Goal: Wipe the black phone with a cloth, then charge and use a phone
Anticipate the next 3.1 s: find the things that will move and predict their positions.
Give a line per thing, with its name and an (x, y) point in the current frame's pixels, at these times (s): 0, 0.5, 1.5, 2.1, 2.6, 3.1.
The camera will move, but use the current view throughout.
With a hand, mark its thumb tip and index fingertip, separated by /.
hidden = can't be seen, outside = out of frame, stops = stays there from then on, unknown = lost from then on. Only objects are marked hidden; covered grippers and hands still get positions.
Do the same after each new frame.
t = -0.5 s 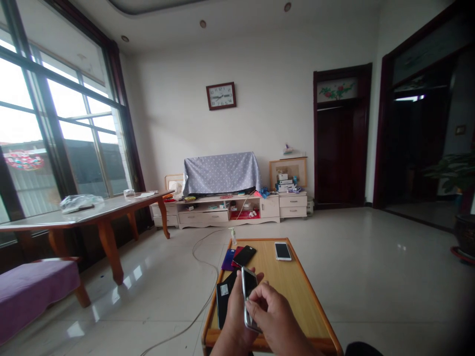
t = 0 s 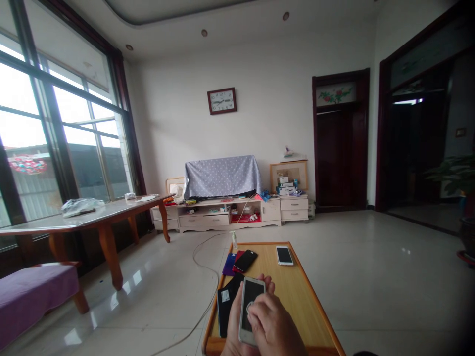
white smartphone: (251, 307) (251, 308) (245, 313) (245, 310) (251, 302) (264, 287)
small white wiping cloth: (251, 308) (254, 314) (262, 329) hidden hidden (276, 322)
right hand: (254, 315)/(249, 317) (246, 334)/(242, 344) (259, 314)/(260, 319) (259, 324)/(261, 327) unknown

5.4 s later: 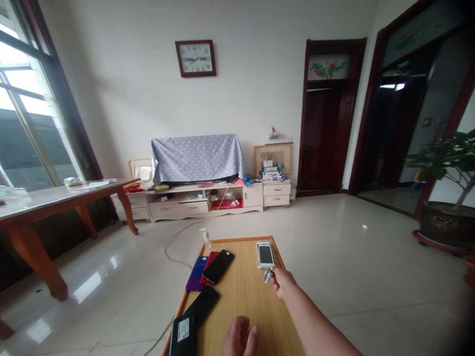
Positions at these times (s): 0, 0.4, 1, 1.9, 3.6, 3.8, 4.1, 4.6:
black phone with white sticker: (183, 337) (183, 337) (183, 337) (185, 337) (253, 323) (249, 329) (247, 334) (242, 354)
small white wiping cloth: hidden (269, 276) (258, 318) outside hidden (273, 355) outside outside

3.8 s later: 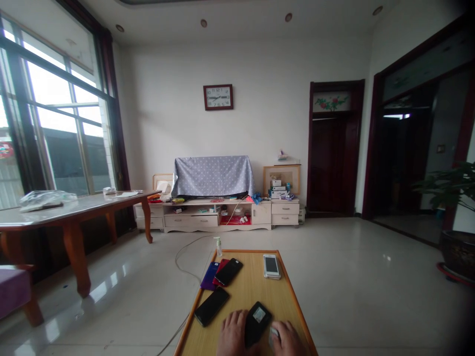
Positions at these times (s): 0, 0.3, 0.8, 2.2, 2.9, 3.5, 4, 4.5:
black phone with white sticker: (255, 324) (253, 329) (248, 345) (249, 343) (244, 348) (250, 345) (252, 344) (253, 342)
small white wiping cloth: (274, 333) (274, 338) (260, 337) hidden hidden hidden hidden hidden
left hand: (255, 351)/(249, 314) outside/(242, 326) outside/(235, 347) outside/(234, 351) outside/(233, 352) outside/(231, 350) outside/(231, 353) outside/(229, 349)
right hand: (277, 336)/(271, 332) (279, 336)/(274, 335) (272, 334)/(265, 330) outside/(237, 348) (249, 347)/(250, 335) outside/(239, 349) (242, 350)/(237, 341) (237, 355)/(232, 348)

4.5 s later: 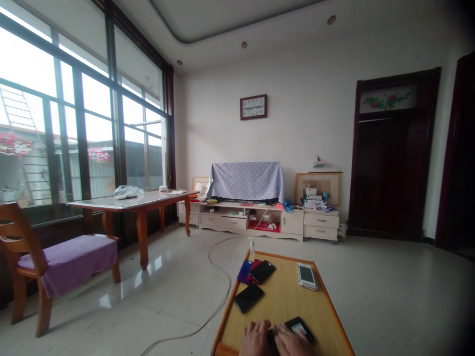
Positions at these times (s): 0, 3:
left hand: (273, 347)/(271, 329) outside/(274, 330)
right hand: (279, 337)/(272, 330) (293, 342)/(288, 335)

